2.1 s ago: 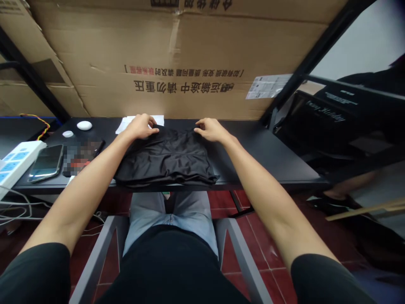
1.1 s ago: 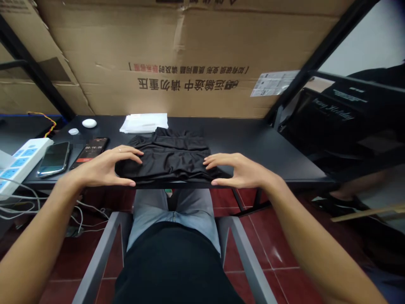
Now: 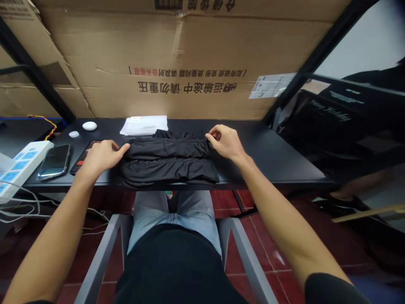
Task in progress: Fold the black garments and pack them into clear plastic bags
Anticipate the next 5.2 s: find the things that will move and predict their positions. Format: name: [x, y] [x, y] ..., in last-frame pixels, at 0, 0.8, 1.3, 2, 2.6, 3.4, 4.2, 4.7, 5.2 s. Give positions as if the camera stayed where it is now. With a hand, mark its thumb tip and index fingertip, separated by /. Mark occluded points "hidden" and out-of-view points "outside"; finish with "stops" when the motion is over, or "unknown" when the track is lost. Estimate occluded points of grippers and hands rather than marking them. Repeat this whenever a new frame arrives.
black garment: [168, 149] [166, 145] [181, 149] [171, 145] [195, 150] [184, 146] [188, 139] [221, 122] [176, 160]
clear plastic bag: [145, 126] [145, 126] [145, 126] [145, 126] [145, 126] [145, 126] [146, 125] [157, 130] [181, 142]
left hand: [130, 146]/[120, 151] [138, 134]/[135, 131] [184, 150]/[184, 138] [157, 145]/[158, 140] [188, 149]/[194, 146] [177, 137]/[177, 138] [138, 130]/[141, 128] unknown
right hand: [207, 135]/[209, 137] [166, 160]/[153, 155] [192, 148]/[181, 142] [182, 158]/[171, 155] [200, 153]/[191, 143] [192, 159]/[184, 141] [199, 148]/[186, 136] [218, 123]/[220, 118] [188, 163]/[168, 156]

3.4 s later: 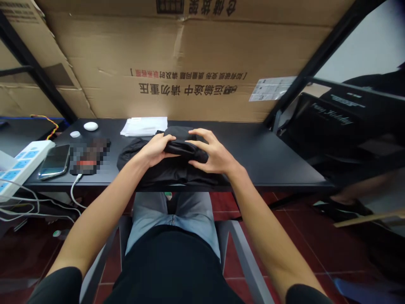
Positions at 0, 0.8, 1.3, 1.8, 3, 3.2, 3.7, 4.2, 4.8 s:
black garment: [184, 147] [187, 140] [221, 124] [176, 161] [173, 152] [171, 151] hidden hidden hidden
clear plastic bag: [144, 127] [147, 126] [158, 132] [180, 144] [175, 140] [175, 141] [178, 146] [177, 146] [174, 149]
left hand: [177, 138]/[177, 139] [139, 131]/[142, 129] unknown
right hand: [191, 160]/[184, 142] [198, 149]/[186, 137] [218, 125]/[220, 120] [187, 164]/[167, 156] [177, 154]/[172, 145] [178, 153]/[171, 148] [165, 161]/[162, 160] [163, 157]/[166, 160] [202, 153]/[203, 157]

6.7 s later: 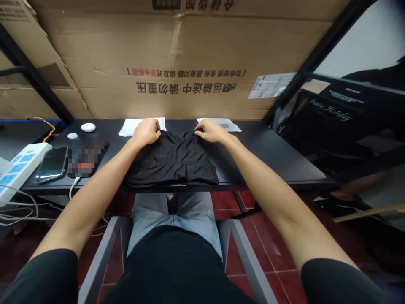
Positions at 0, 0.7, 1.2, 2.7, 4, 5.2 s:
black garment: [171, 159] [173, 161] [171, 159] [159, 148] [171, 147] [181, 145]
left hand: [159, 132]/[159, 130] [150, 167]/[153, 160] [135, 179]/[137, 177] [128, 146]/[123, 146] [167, 143]/[167, 141] [175, 131]/[178, 136]
right hand: [194, 132]/[193, 132] [206, 160]/[200, 158] [211, 170]/[210, 171] [164, 161]/[151, 158] [178, 165]/[168, 161] [195, 151]/[177, 137]

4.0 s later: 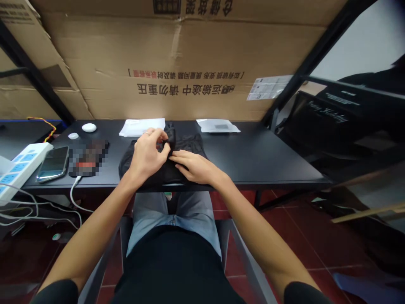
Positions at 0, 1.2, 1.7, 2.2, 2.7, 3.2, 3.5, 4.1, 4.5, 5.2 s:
black garment: [171, 147] [181, 144] [188, 138] [220, 121] [177, 161] [179, 151] [176, 156] hidden hidden hidden
clear plastic bag: [142, 127] [142, 127] [145, 127] [175, 149] [179, 142] [179, 140] [179, 143] [181, 148] [178, 147] [174, 150]
left hand: [167, 144]/[167, 142] [174, 131]/[177, 137] [140, 132]/[141, 132] [168, 156]/[170, 153] [165, 147]/[170, 147] [167, 152]/[171, 151] [169, 155]/[164, 152] [161, 159]/[154, 165] [160, 157]/[152, 164] [159, 152]/[152, 160]
right hand: [178, 165]/[167, 161] [194, 151]/[177, 137] [193, 144]/[189, 135] [215, 124]/[221, 111] [195, 163]/[171, 156] [183, 148]/[178, 148] [180, 157]/[176, 147] [162, 160]/[162, 162] [169, 158]/[168, 161] [187, 160]/[178, 141]

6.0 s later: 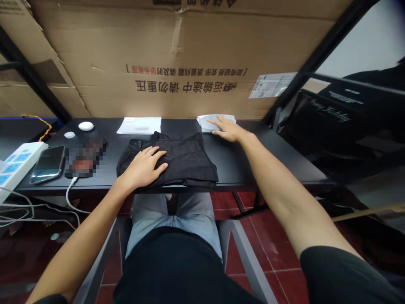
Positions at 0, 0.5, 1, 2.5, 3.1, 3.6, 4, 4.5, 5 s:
black garment: [172, 160] [170, 161] [169, 159] [170, 153] [162, 156] [157, 152] [185, 157] [172, 153] [190, 154]
left hand: [166, 164]/[165, 152] [160, 133]/[157, 130] [155, 133]/[157, 131] [137, 143]/[135, 142] [126, 167]/[130, 157] [141, 143]/[148, 141] [178, 158]/[186, 151] [165, 155]/[156, 159] [184, 156]/[186, 151]
right hand: [213, 131]/[209, 120] [196, 129]/[193, 127] [199, 134]/[197, 134] [206, 140]/[206, 142] [177, 158]/[164, 154] [164, 166]/[155, 162] [194, 153]/[184, 149] [185, 163]/[177, 161] [196, 155]/[188, 146]

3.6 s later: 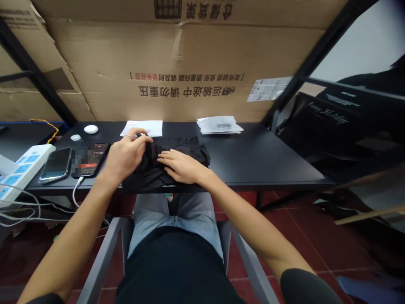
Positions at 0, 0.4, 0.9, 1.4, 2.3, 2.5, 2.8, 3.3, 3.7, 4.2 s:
black garment: [159, 153] [186, 157] [174, 153] [191, 154] [180, 151] [176, 148] [184, 145] [207, 138] [212, 133] [169, 172]
clear plastic bag: [143, 127] [143, 127] [143, 127] [143, 127] [143, 127] [143, 127] [145, 129] [166, 143] [173, 155] [175, 150]
left hand: [144, 144]/[151, 142] [179, 159]/[187, 152] [167, 156]/[158, 160] [185, 157]/[187, 152] [181, 142]/[180, 145] [172, 133]/[174, 140] [140, 135]/[141, 130] [155, 145]/[157, 142] [167, 160]/[169, 159] [166, 155]/[166, 159]
right hand: [166, 167]/[157, 163] [194, 154]/[185, 150] [186, 163]/[178, 162] [196, 155]/[188, 147] [189, 161]/[180, 149] [192, 154]/[173, 141] [196, 152]/[182, 136] [207, 140]/[209, 132] [209, 133]/[212, 124] [183, 170]/[164, 163]

